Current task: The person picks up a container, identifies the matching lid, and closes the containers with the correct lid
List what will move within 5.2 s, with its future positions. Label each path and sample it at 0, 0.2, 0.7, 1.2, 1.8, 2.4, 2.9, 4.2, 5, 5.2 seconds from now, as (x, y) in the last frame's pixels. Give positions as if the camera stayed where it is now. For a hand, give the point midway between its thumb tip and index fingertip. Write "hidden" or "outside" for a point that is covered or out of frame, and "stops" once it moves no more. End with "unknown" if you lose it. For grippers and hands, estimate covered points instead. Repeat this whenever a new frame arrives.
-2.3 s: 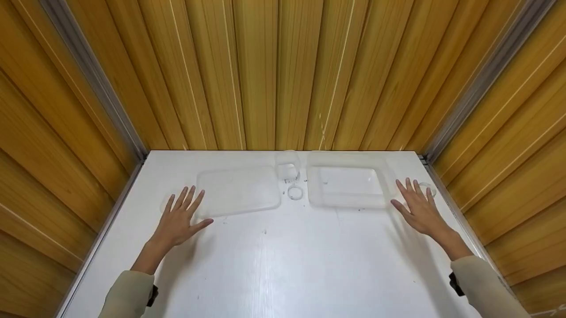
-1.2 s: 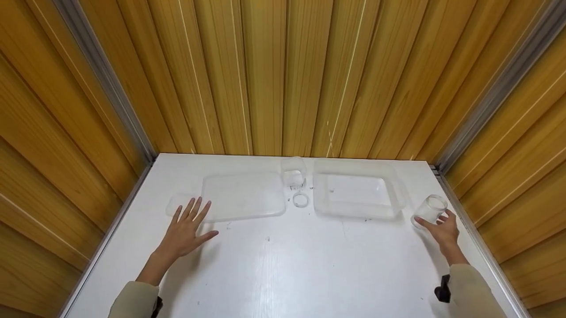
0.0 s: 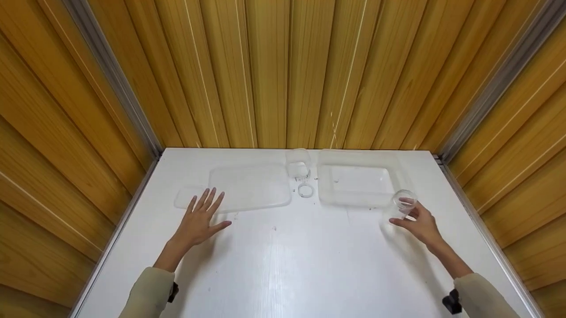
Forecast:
clear cylindrical plastic jar: (401, 206) (379, 206) (328, 216) (317, 219) stops
small round clear lid: (306, 190) (306, 190) (306, 190) (306, 190) (306, 190) (306, 190) (310, 189) (292, 203) (306, 206) (311, 207)
left hand: (231, 211) (232, 212) (236, 217) (243, 219) (295, 199) (310, 195) (312, 192) (298, 206) (313, 209) (317, 210)
right hand: (401, 212) (380, 213) (331, 220) (320, 225) (318, 229) stops

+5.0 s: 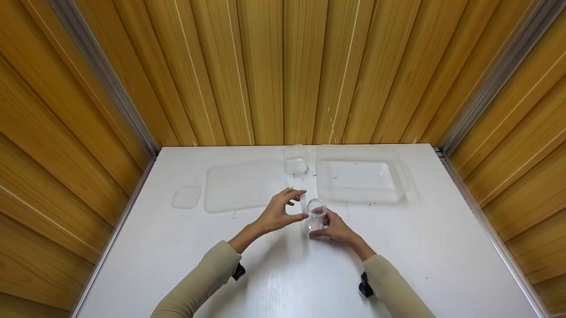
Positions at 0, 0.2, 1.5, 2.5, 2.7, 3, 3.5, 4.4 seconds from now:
small round clear lid: (303, 204) (308, 204) (318, 206) stops
left hand: (311, 207) (315, 207) (324, 208) stops

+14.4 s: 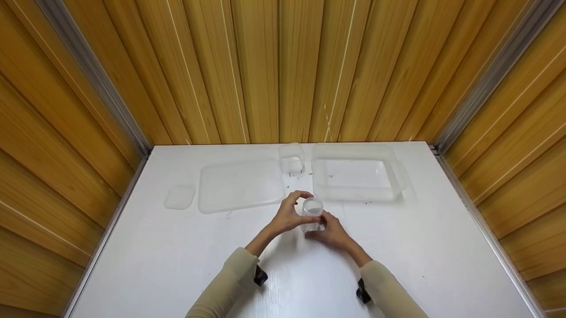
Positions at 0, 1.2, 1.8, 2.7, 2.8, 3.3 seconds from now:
clear cylindrical plastic jar: (312, 217) (312, 217) (312, 217) (315, 230) (319, 231) (374, 205)
small round clear lid: (312, 207) (313, 206) (313, 207) (316, 219) (320, 221) (380, 194)
left hand: (321, 211) (321, 212) (321, 212) (322, 222) (319, 220) (284, 219)
right hand: (312, 227) (312, 227) (312, 226) (316, 239) (320, 242) (373, 216)

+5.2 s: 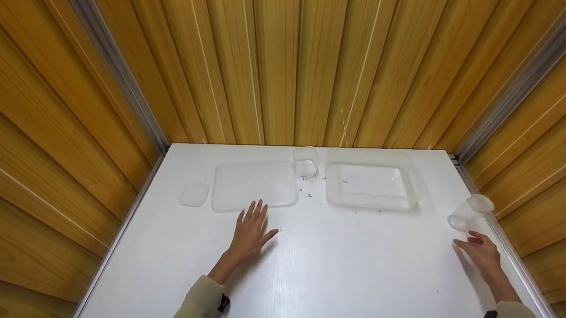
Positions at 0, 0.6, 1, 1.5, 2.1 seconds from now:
left hand: (277, 221) (298, 210) (322, 198) (332, 184) (331, 189)
right hand: (469, 238) (443, 219) (439, 206) (428, 192) (424, 204)

